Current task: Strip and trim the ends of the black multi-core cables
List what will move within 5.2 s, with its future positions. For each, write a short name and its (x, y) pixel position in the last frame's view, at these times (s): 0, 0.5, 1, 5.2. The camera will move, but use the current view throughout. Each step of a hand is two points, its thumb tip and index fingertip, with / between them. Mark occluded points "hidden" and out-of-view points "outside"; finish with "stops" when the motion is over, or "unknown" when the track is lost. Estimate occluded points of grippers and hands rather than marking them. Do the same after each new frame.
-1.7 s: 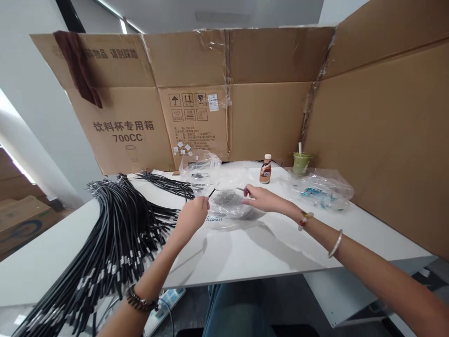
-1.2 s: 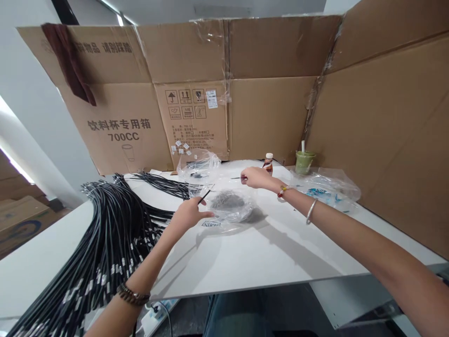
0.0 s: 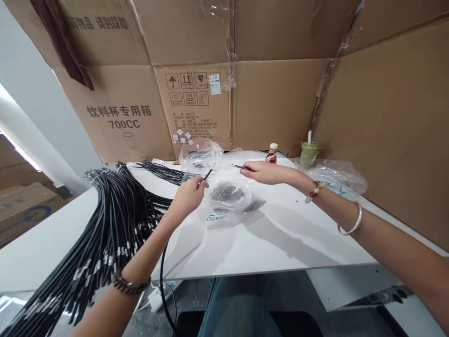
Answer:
red-handled thread snips: (243, 168) (237, 179) (235, 180) (229, 180)
right hand: (240, 172)/(245, 177) (234, 179)/(243, 186) (226, 183)/(239, 187) (225, 186)/(233, 185)

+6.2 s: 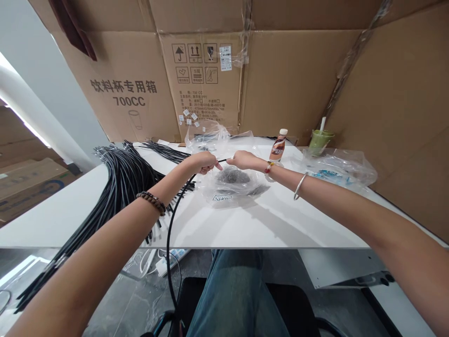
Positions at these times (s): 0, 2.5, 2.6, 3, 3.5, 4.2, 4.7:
black multi-core cable: (171, 223) (154, 235) (153, 235) (148, 244) (145, 248) (152, 240) (157, 233)

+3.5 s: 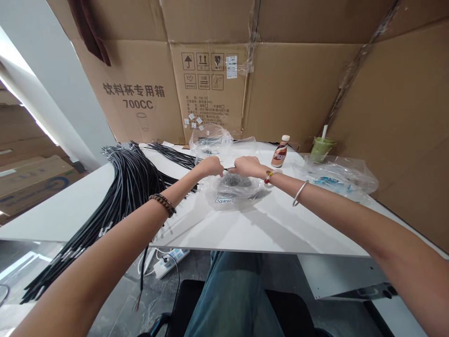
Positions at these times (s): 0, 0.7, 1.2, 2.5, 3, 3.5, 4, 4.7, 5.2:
black multi-core cable: (148, 245) (155, 238) (160, 231) (214, 225) (211, 226) (208, 228) (210, 228) (190, 244) (181, 255)
red-handled thread snips: (232, 168) (233, 168) (240, 168) (267, 183) (262, 182) (257, 186) (241, 185) (231, 240) (252, 304)
left hand: (226, 174)/(221, 173) (228, 173)/(222, 172) (226, 168)/(220, 169) (205, 234)/(219, 217) unknown
right hand: (232, 173)/(237, 171) (233, 175)/(237, 170) (239, 172)/(245, 170) (238, 191)/(239, 194) (239, 186)/(238, 192) (237, 189)/(231, 193) (221, 193)/(223, 196) (206, 250)/(230, 255) (216, 266)/(214, 260)

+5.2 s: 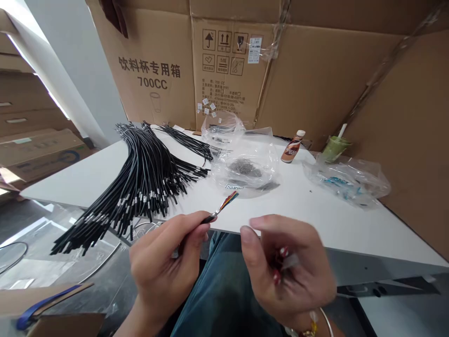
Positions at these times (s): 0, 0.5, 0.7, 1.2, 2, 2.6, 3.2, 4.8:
black multi-core cable: (206, 221) (212, 229) (207, 227) (193, 223) (189, 226) (186, 225) (199, 218) (183, 232)
red-handled thread snips: (282, 262) (232, 258) (224, 257) (246, 236) (230, 232) (234, 225) (239, 194) (230, 186)
left hand: (201, 222)/(212, 221) (193, 234)/(214, 225) (193, 236)/(210, 225) (193, 227)/(198, 216) (196, 225)/(193, 213) (195, 222)/(190, 213) (203, 218)/(205, 215) (184, 209)/(193, 228)
right hand: (242, 232)/(247, 223) (254, 242)/(222, 229) (235, 242)/(219, 236) (231, 246)/(235, 251) (217, 243)/(240, 268) (223, 232)/(240, 257) (212, 209)/(220, 211) (216, 190)/(220, 192)

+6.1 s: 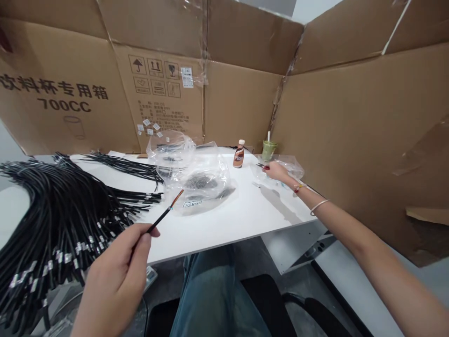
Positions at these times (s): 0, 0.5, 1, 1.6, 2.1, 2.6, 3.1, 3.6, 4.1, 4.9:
black multi-core cable: (157, 222) (171, 226) (173, 227) (176, 213) (162, 242) (106, 268) (91, 296) (85, 306) (177, 198) (184, 228)
red-handled thread snips: (265, 167) (225, 208) (214, 213) (202, 198) (196, 173) (205, 171) (198, 177) (205, 171) (220, 183) (214, 209)
left hand: (151, 237)/(155, 238) (165, 243)/(174, 241) (170, 237)/(179, 251) (177, 213)/(181, 224) (187, 176)/(188, 181) (190, 180)/(186, 180) (189, 188)/(185, 185) (187, 185)/(182, 182) (176, 202)/(182, 209) (184, 231)/(185, 251)
right hand: (261, 170)/(265, 169) (217, 216)/(219, 230) (203, 221)/(217, 223) (191, 198)/(211, 206) (192, 174)/(201, 180) (200, 174)/(208, 178) (195, 183)/(202, 185) (200, 176)/(208, 178) (210, 184)/(225, 195) (202, 214)/(220, 219)

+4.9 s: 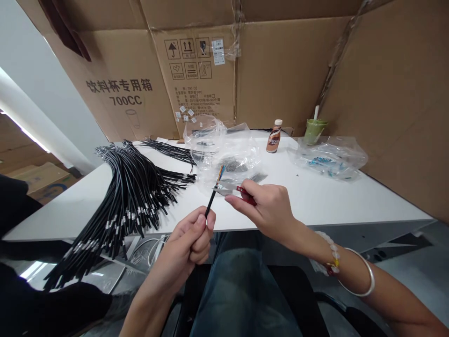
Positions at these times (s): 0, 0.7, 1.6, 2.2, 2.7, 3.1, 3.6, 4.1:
black multi-core cable: (209, 206) (200, 205) (161, 240) (162, 242) (170, 220) (174, 218) (176, 220) (192, 216)
red-handled thread snips: (239, 192) (226, 145) (229, 147) (228, 151) (234, 156) (232, 150) (232, 150) (230, 157)
left hand: (209, 209)/(210, 227) (215, 144)/(219, 149) (219, 150)/(215, 149) (221, 157)/(216, 154) (218, 153)/(213, 151) (217, 150)/(214, 152) (220, 150)/(218, 153) (220, 156)/(221, 160)
right hand: (227, 195)/(245, 202) (223, 147)/(232, 151) (228, 152)/(233, 151) (226, 155)/(232, 153) (230, 161)/(235, 158) (231, 159)/(236, 157) (229, 157)/(234, 157) (225, 163)/(230, 163)

